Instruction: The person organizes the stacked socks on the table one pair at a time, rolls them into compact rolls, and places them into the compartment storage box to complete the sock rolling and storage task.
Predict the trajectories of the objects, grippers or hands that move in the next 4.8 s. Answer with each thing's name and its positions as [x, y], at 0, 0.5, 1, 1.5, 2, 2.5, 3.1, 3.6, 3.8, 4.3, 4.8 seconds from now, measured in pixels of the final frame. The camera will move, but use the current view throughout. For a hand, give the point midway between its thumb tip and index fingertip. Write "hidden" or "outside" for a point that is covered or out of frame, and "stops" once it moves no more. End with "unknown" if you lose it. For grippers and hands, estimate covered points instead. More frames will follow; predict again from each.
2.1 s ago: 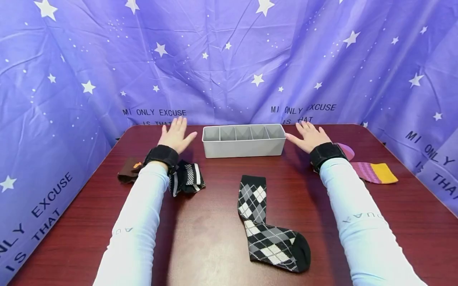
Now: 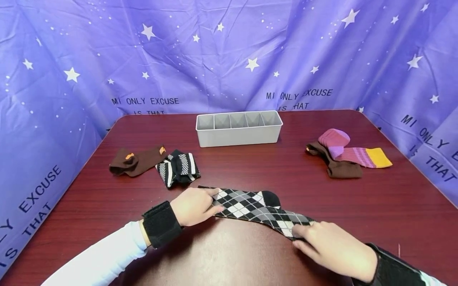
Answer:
black and gray argyle sock: [256, 210] [253, 196] [256, 203] [258, 200] [249, 195] [253, 191] [248, 192] stops
left hand: [218, 214] [227, 233] [262, 259] [249, 188] [238, 188] [255, 203] [252, 251] [250, 247] [250, 245] [249, 234] [252, 228]
right hand: [303, 244] [286, 178] [252, 162] [249, 160] [252, 160] [249, 158] [272, 238] [269, 241] [273, 248] [273, 246] [268, 227]

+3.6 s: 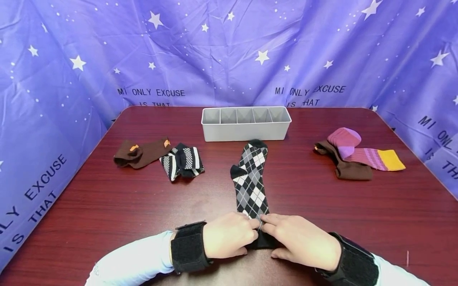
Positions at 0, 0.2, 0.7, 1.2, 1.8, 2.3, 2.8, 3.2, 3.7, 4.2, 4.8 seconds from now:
black and gray argyle sock: [250, 189] [250, 190] [251, 189] [251, 187] [250, 186] [249, 183] [250, 181] [249, 180] [250, 177] [250, 174] [250, 172]
left hand: [253, 247] [253, 246] [252, 234] [255, 228] [257, 230] [254, 218] [256, 214] [256, 220] [254, 208] [254, 197] [251, 200]
right hand: [273, 243] [276, 250] [277, 248] [272, 229] [275, 224] [273, 229] [272, 218] [271, 215] [269, 207] [268, 204] [266, 194]

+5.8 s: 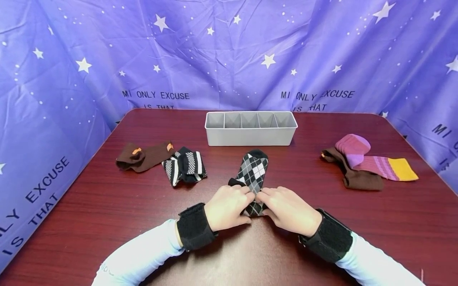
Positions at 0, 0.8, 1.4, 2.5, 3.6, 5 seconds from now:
black and gray argyle sock: [252, 182] [248, 187] [251, 183] [249, 188] [248, 198] [250, 208]
left hand: [257, 212] [254, 212] [258, 207] [253, 196] [252, 208] [253, 200]

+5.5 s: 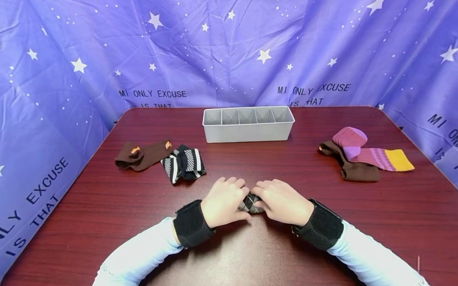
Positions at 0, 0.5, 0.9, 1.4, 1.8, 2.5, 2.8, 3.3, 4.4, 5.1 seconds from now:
black and gray argyle sock: [250, 203] [249, 214] [247, 212] [250, 213] [248, 213] [213, 109] [216, 115] hidden hidden [212, 121]
left hand: [254, 207] [255, 214] [256, 209] [257, 214] [256, 211] [219, 104] [219, 112] [222, 113] [222, 114] [193, 155]
right hand: [261, 203] [262, 213] [263, 210] [284, 113] [294, 110] [298, 115] [298, 115] [297, 115] [298, 115] [279, 111]

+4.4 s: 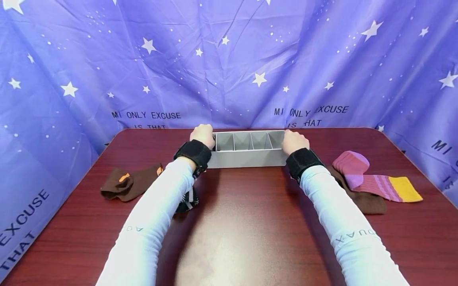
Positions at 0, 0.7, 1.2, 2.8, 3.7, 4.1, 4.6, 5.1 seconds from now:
black and white striped sock: [188, 199] [177, 193] [187, 205] [239, 241] [244, 230] [243, 228] [242, 227] [241, 224]
left hand: [215, 136] [183, 180] [207, 193] unknown
right hand: [294, 137] [274, 134] [241, 168] [256, 279] [253, 280] [272, 284] outside [271, 285]

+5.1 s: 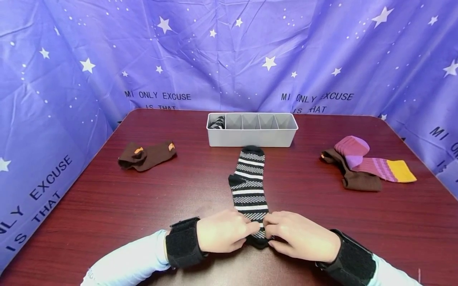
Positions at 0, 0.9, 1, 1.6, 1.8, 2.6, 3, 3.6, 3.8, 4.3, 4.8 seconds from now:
black and white striped sock: [249, 196] [249, 193] [249, 192] [249, 188] [249, 187] [248, 184] [248, 181] [251, 185] [251, 185] [251, 184] [249, 190]
left hand: [253, 238] [252, 235] [252, 233] [248, 223] [251, 221] [246, 216] [249, 209] [248, 210] [248, 206] [249, 210] [245, 210]
right hand: [276, 245] [274, 240] [272, 238] [269, 229] [269, 226] [268, 218] [266, 214] stops

